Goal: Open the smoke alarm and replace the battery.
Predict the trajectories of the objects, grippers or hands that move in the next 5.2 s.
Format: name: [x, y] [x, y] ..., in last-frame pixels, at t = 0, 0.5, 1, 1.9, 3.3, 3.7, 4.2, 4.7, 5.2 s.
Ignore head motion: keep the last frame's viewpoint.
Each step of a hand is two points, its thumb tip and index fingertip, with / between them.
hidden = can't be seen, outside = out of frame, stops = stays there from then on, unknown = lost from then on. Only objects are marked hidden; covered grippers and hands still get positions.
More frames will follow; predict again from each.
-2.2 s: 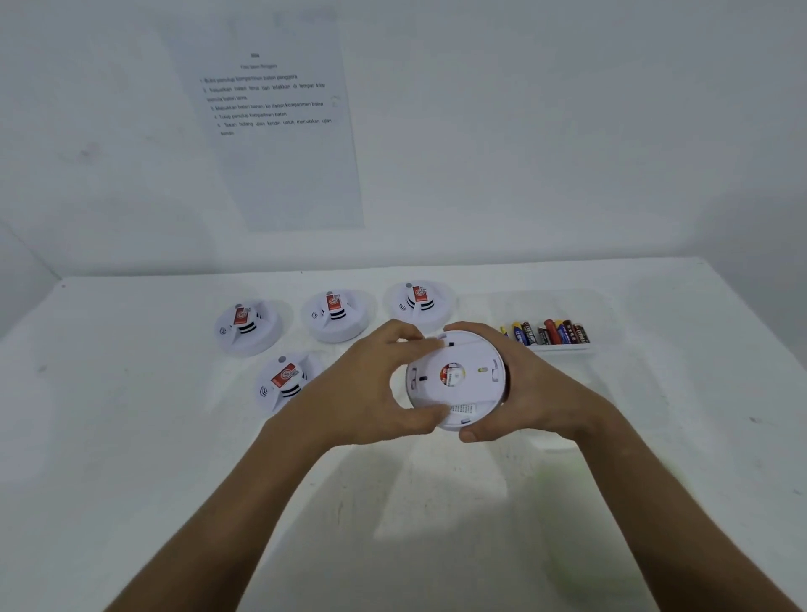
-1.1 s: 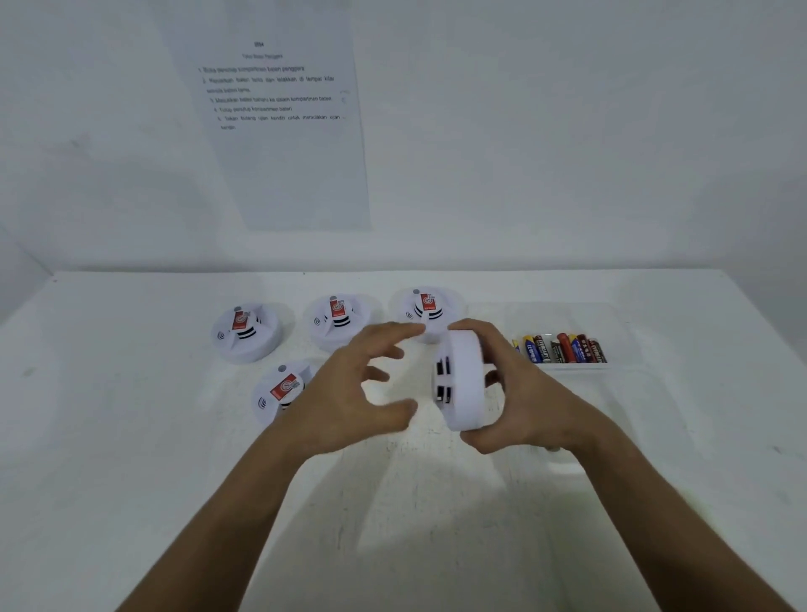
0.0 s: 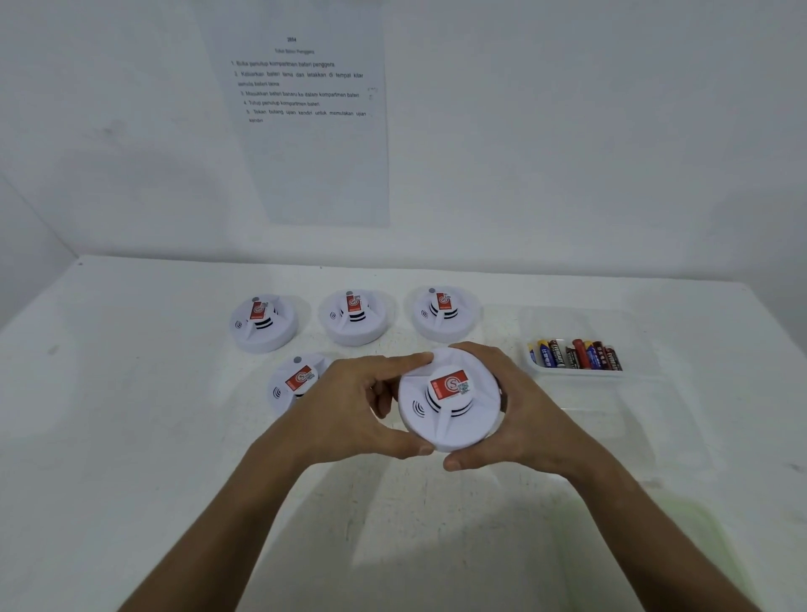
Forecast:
white round smoke alarm: [450, 397] [448, 396] [446, 390] [443, 393] [424, 387] [415, 381] [411, 387] [408, 385] [401, 385]
left hand: [430, 440]/[433, 351] [428, 437]/[431, 348] [429, 435]/[421, 329] [430, 442]/[426, 345] [414, 428]/[407, 352] [410, 419]/[402, 347] [404, 421]/[396, 359] [399, 418]/[394, 375] [305, 392]/[300, 338]
right hand: [445, 458]/[446, 352] [446, 453]/[442, 351] [444, 450]/[443, 348] [449, 451]/[440, 351] [424, 438]/[423, 347] [416, 430]/[419, 347] [408, 433]/[416, 365] [401, 423]/[412, 365] [338, 423]/[355, 337]

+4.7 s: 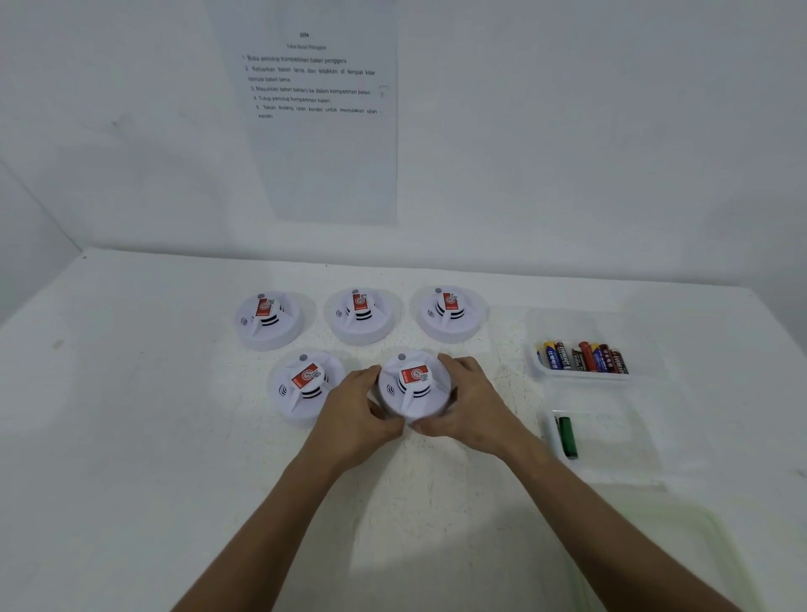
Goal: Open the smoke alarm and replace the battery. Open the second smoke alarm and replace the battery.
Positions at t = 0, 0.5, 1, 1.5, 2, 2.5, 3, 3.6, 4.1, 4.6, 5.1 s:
white round smoke alarm: [305, 385] [305, 385] [302, 393] [422, 381] [553, 397] [568, 399] [573, 406] [626, 400] [613, 421] [654, 432] [696, 422]
white plastic alarm back cover: hidden hidden hidden [409, 376] [526, 387] [537, 390] [549, 398] [471, 431] [494, 473] [503, 491] [503, 491]
blue and yellow AA battery: hidden hidden hidden hidden hidden hidden hidden [680, 416] [666, 444] [731, 456] [770, 435]
dark blue and red AA battery: hidden hidden hidden hidden hidden hidden hidden [602, 397] [588, 419] [622, 430] [662, 419]
left hand: [405, 418]/[401, 374] [312, 391]/[308, 336] [302, 436]/[294, 386] [389, 426]/[382, 339] [533, 439]/[531, 358] [573, 440]/[541, 376] [582, 451]/[535, 388] [507, 481]/[463, 435] [523, 470]/[495, 425] [622, 454]/[607, 418] [655, 439]/[665, 383]
right hand: [408, 423]/[419, 365] [345, 422]/[362, 336] [304, 439]/[319, 345] [423, 444]/[409, 334] [555, 473]/[533, 335] [555, 459]/[540, 348] [564, 465]/[547, 355] [622, 469]/[601, 357] [611, 491]/[588, 374] [643, 494]/[626, 383] [685, 483]/[664, 370]

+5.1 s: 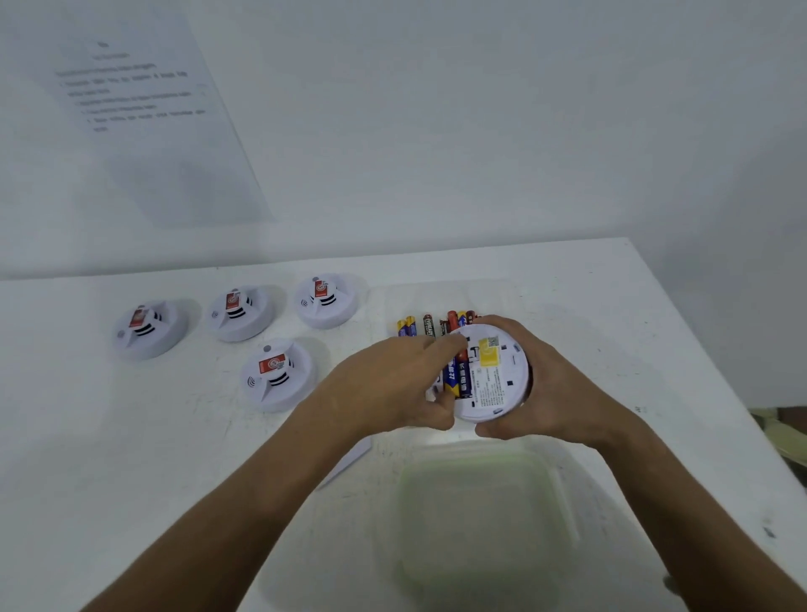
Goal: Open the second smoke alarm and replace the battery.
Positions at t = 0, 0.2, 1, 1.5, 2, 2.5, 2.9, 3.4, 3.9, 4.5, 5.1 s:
white round smoke alarm: [485, 372] [490, 359] [517, 350] [517, 351] [508, 355] [486, 361] [484, 367] [509, 356] [524, 360] [532, 356] [523, 356]
blue and yellow AA battery: [450, 376] [457, 363] [431, 390] [433, 407] stops
dark blue and red AA battery: [464, 374] [472, 357] [503, 348] [502, 349] [494, 354] [468, 355] [465, 362] [442, 343] [442, 404] stops
left hand: [451, 393]/[468, 339] [451, 374]/[463, 355] [429, 376]/[436, 367] [425, 381]/[431, 382] [421, 368]/[420, 352] [472, 372]/[469, 335] [473, 381]/[460, 343] [454, 335]/[435, 317] [458, 390]/[436, 390] [434, 332]/[427, 316] [410, 336]/[401, 315]
right hand: [481, 430]/[468, 328] [484, 415]/[479, 323] [506, 407]/[513, 317] [503, 410]/[512, 318] [500, 414]/[501, 318] [480, 419]/[474, 319] [474, 420]/[474, 320] [500, 412]/[503, 319] [514, 416]/[518, 322] [523, 415]/[526, 318] [515, 415]/[519, 315]

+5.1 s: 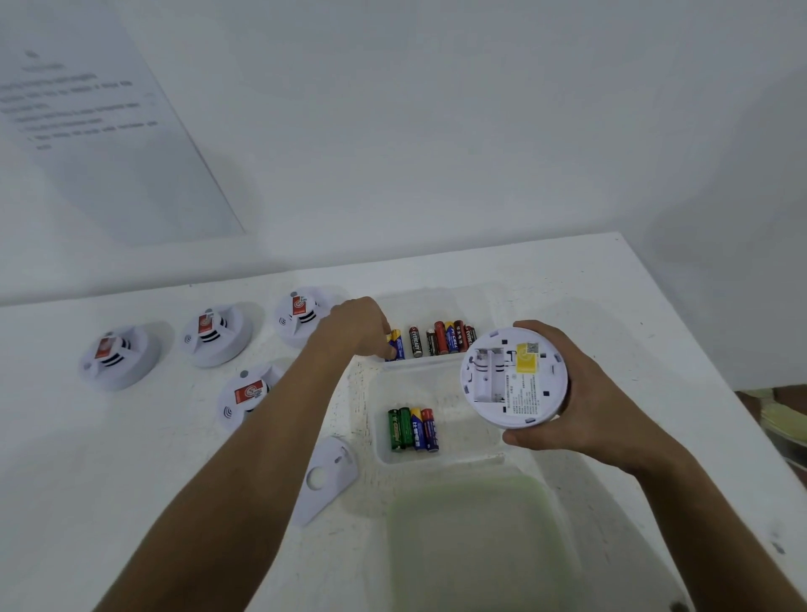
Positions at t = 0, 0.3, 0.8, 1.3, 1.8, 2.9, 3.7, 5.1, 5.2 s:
white round smoke alarm: [513, 377] [508, 379] [492, 374] [485, 374] [485, 368] [477, 376] [404, 426] [331, 488] [305, 495]
white plastic alarm back cover: [322, 478] [322, 478] [322, 478] [322, 478] [322, 478] [322, 478] hidden [155, 525] [123, 550]
blue and yellow AA battery: [391, 346] [389, 346] [438, 362] [451, 368] [450, 364] [446, 375] [368, 437] [297, 486] [267, 508]
blue and yellow AA battery: [398, 344] [398, 344] hidden hidden hidden [407, 323] [374, 445] [302, 494] [270, 507]
left hand: [395, 352]/[386, 328] [397, 338]/[389, 324] [447, 366]/[450, 345] [465, 394]/[432, 322] [437, 338]/[420, 312] [406, 309]/[402, 301] [390, 504]/[381, 391] [213, 533]/[197, 490] [196, 552]/[197, 479]
right hand: [507, 442]/[507, 332] [500, 441]/[500, 334] [481, 438]/[480, 334] [480, 436]/[478, 331] [476, 430]/[479, 328] [472, 439]/[468, 336] [410, 498]/[391, 376] [321, 573]/[330, 435] [295, 581]/[301, 439]

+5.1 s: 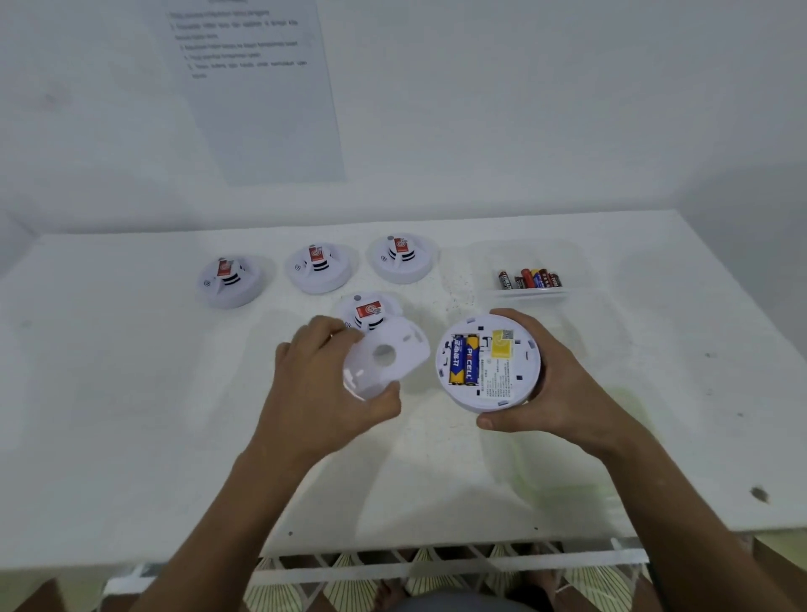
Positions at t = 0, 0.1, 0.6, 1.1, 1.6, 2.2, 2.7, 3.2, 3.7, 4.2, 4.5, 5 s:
white round smoke alarm: [488, 362] [469, 365] [386, 367] [367, 352] [369, 341] [371, 324] [351, 324] [344, 330] stops
white plastic alarm back cover: [385, 356] [398, 350] [374, 364] [354, 349] [361, 335] hidden hidden hidden hidden hidden hidden hidden
blue and yellow AA battery: [458, 360] [435, 374] hidden hidden hidden hidden hidden hidden hidden hidden hidden hidden
blue and yellow AA battery: [473, 360] [449, 366] hidden hidden hidden hidden hidden hidden hidden hidden hidden hidden
left hand: [394, 390]/[367, 362] [403, 388]/[385, 342] [373, 406]/[373, 331] [359, 387]/[359, 313] [342, 381]/[353, 313] [317, 332]/[319, 263] [340, 366]/[329, 281] [333, 369]/[327, 292] [331, 366]/[327, 289] [331, 364]/[324, 284] stops
right hand: [482, 427]/[484, 323] [463, 430]/[461, 323] [385, 432]/[374, 322] [364, 410]/[356, 305] [370, 395]/[355, 299] [368, 372]/[354, 279] [358, 373]/[349, 282] [349, 379]/[342, 288] stops

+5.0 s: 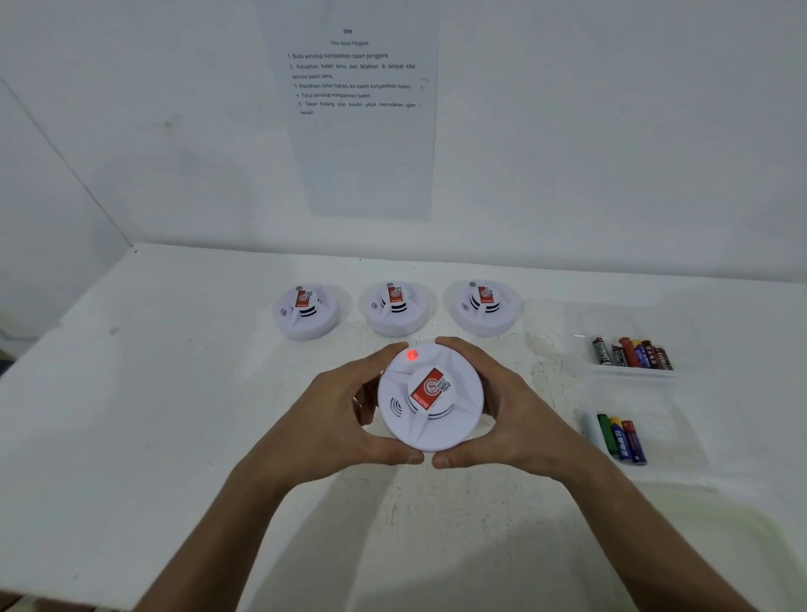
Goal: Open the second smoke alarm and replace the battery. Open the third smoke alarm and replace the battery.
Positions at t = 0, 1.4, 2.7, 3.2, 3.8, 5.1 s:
white round smoke alarm: [430, 396] [423, 401] [338, 369] stops
white round smoke alarm: [308, 309] [308, 309] [308, 309] [308, 309] [304, 308] [578, 363]
left hand: [428, 450]/[429, 353] [417, 451]/[421, 357] [340, 406]/[328, 345] [336, 400]/[322, 344] [298, 337]/[284, 317] [580, 402]/[590, 320]
right hand: [434, 455]/[433, 348] [426, 461]/[424, 355] [333, 403]/[347, 356] [333, 404]/[351, 361] [308, 336]/[322, 276] [596, 439]/[598, 306]

